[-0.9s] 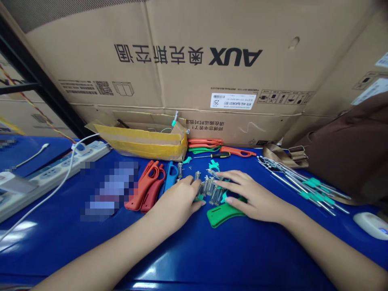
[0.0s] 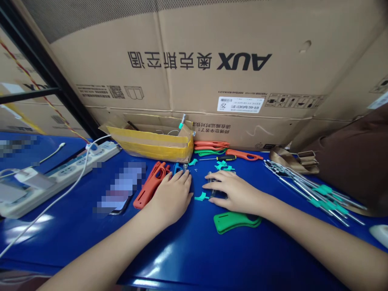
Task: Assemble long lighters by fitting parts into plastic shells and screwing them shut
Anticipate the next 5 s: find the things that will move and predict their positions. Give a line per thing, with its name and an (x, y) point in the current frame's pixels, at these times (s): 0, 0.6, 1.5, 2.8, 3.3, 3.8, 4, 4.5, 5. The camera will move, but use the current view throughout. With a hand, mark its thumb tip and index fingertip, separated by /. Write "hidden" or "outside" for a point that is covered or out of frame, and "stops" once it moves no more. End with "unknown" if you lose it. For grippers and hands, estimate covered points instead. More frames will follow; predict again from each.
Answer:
pile of clear gas tanks and teal triggers: (222, 179) (232, 189) stops
left hand: (191, 192)/(195, 179) (205, 205)/(204, 204) (195, 193)/(191, 175) (178, 140)/(174, 134) (190, 175)/(191, 174) (187, 174)/(191, 168) (187, 174)/(193, 170) (185, 172)/(188, 169) (204, 196)/(202, 184)
right hand: (210, 200)/(202, 189) (214, 166)/(208, 163) (214, 172)/(213, 172) (197, 178)/(188, 172) (211, 169)/(206, 169) (203, 168)/(201, 169) (210, 174)/(210, 175) (215, 171)/(214, 167) (212, 172)/(206, 167)

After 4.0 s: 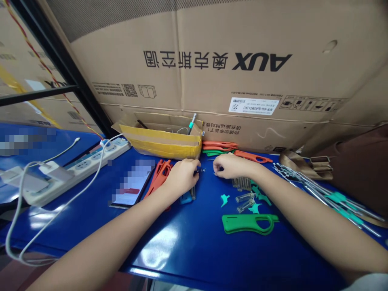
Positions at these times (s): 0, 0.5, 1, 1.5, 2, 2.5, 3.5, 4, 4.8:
green lighter shell half: (249, 223) (249, 223) (249, 223) (249, 223) (249, 223) (249, 223) (237, 208) (243, 194) (238, 229)
green lighter shell half: hidden hidden hidden hidden hidden hidden (243, 213) (244, 210) (240, 202)
pile of clear gas tanks and teal triggers: (249, 193) (249, 193) (249, 193) (249, 193) (249, 193) (243, 181) (250, 181) stops
left hand: (196, 174)/(201, 169) (194, 171)/(197, 169) (212, 196)/(210, 184) (208, 193)/(195, 174) (208, 192)/(194, 175) (240, 244)/(237, 218) (225, 213)/(228, 203) (220, 209)/(217, 200) (221, 206)/(220, 206)
right hand: (218, 174)/(219, 175) (224, 172)/(223, 168) (221, 173)/(214, 167) (195, 176)/(188, 171) (204, 167)/(198, 168) (241, 200)/(240, 199) (246, 220)/(234, 208) (249, 196)/(246, 195) (248, 221)/(247, 224)

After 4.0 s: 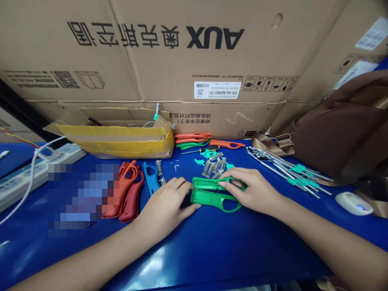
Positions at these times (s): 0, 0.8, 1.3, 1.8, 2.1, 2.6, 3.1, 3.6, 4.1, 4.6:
green lighter shell half: (215, 184) (212, 221) (215, 214) (215, 214) (215, 214) (215, 214) (215, 214) (210, 205) (206, 205) (210, 204)
green lighter shell half: (214, 200) (207, 193) (205, 179) stops
metal nozzle tube with wires: hidden hidden hidden (271, 170) (239, 165) (230, 176) (228, 173) (230, 172) (223, 187) (229, 192)
left hand: (196, 204)/(192, 195) (196, 201)/(196, 201) (200, 206)/(203, 205) (212, 240)/(212, 205) (210, 239)/(213, 201) (201, 212)/(206, 191) (202, 212)/(212, 191) (208, 215)/(208, 195) (199, 191)/(205, 190) (201, 205)/(213, 192)
right hand: (221, 184)/(219, 184) (222, 211)/(222, 214) (246, 171)/(245, 166) (259, 164)/(261, 166) (238, 170)/(240, 168) (232, 179)/(232, 180) (227, 176)/(230, 176) (231, 175)/(227, 176) (223, 191)/(226, 191) (232, 193)/(231, 192)

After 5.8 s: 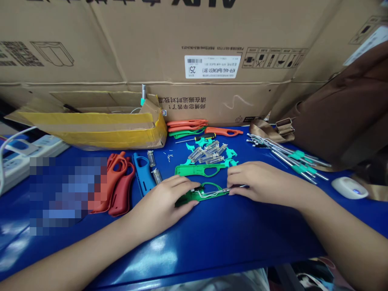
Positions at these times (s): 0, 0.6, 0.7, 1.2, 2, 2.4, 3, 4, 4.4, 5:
metal nozzle tube with wires: (235, 188) (233, 188) (233, 188) (231, 188) (225, 191) (226, 192) (224, 190) (231, 187) stops
left hand: (197, 200)/(204, 187) (197, 201)/(203, 188) (198, 201)/(203, 188) (197, 200)/(202, 186) (196, 190)/(201, 187) (196, 192)/(200, 191) (193, 192)/(198, 189) (198, 194)/(203, 193) (199, 197)/(201, 189) (200, 199)/(200, 190)
right hand: (231, 190)/(235, 194) (228, 188)/(234, 193) (227, 188)/(235, 194) (225, 188)/(230, 194) (219, 199)/(216, 198) (213, 200)/(217, 196) (216, 192)/(215, 194) (203, 191)/(201, 191) (210, 186)/(200, 188) (208, 190)/(200, 191)

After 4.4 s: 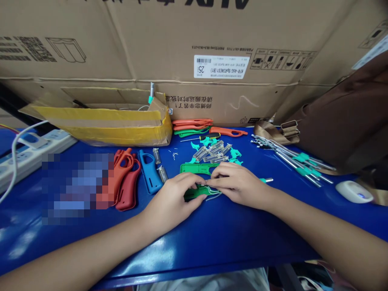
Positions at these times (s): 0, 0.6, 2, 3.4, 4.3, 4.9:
teal plastic trigger: hidden hidden (235, 163) (235, 163) (212, 186) (215, 187)
right hand: (215, 184)/(205, 187) (213, 188)/(205, 189) (219, 187)/(203, 191) (238, 170)/(238, 168) (217, 190)/(216, 189) (223, 188)/(221, 193)

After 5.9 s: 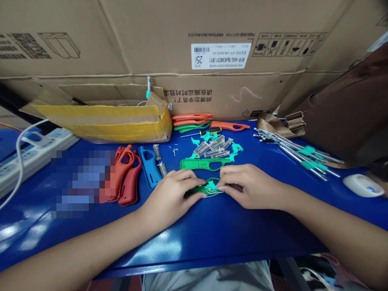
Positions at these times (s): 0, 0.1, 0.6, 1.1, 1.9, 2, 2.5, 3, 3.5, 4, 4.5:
right hand: (221, 186)/(221, 194) (221, 186)/(223, 193) (222, 185)/(223, 189) (230, 191)/(228, 189) (229, 191)/(226, 194) (229, 185)/(222, 187) (223, 187)/(221, 189) (220, 187)/(221, 191) (219, 188)/(220, 193) (220, 188)/(220, 194) (219, 188)/(220, 190)

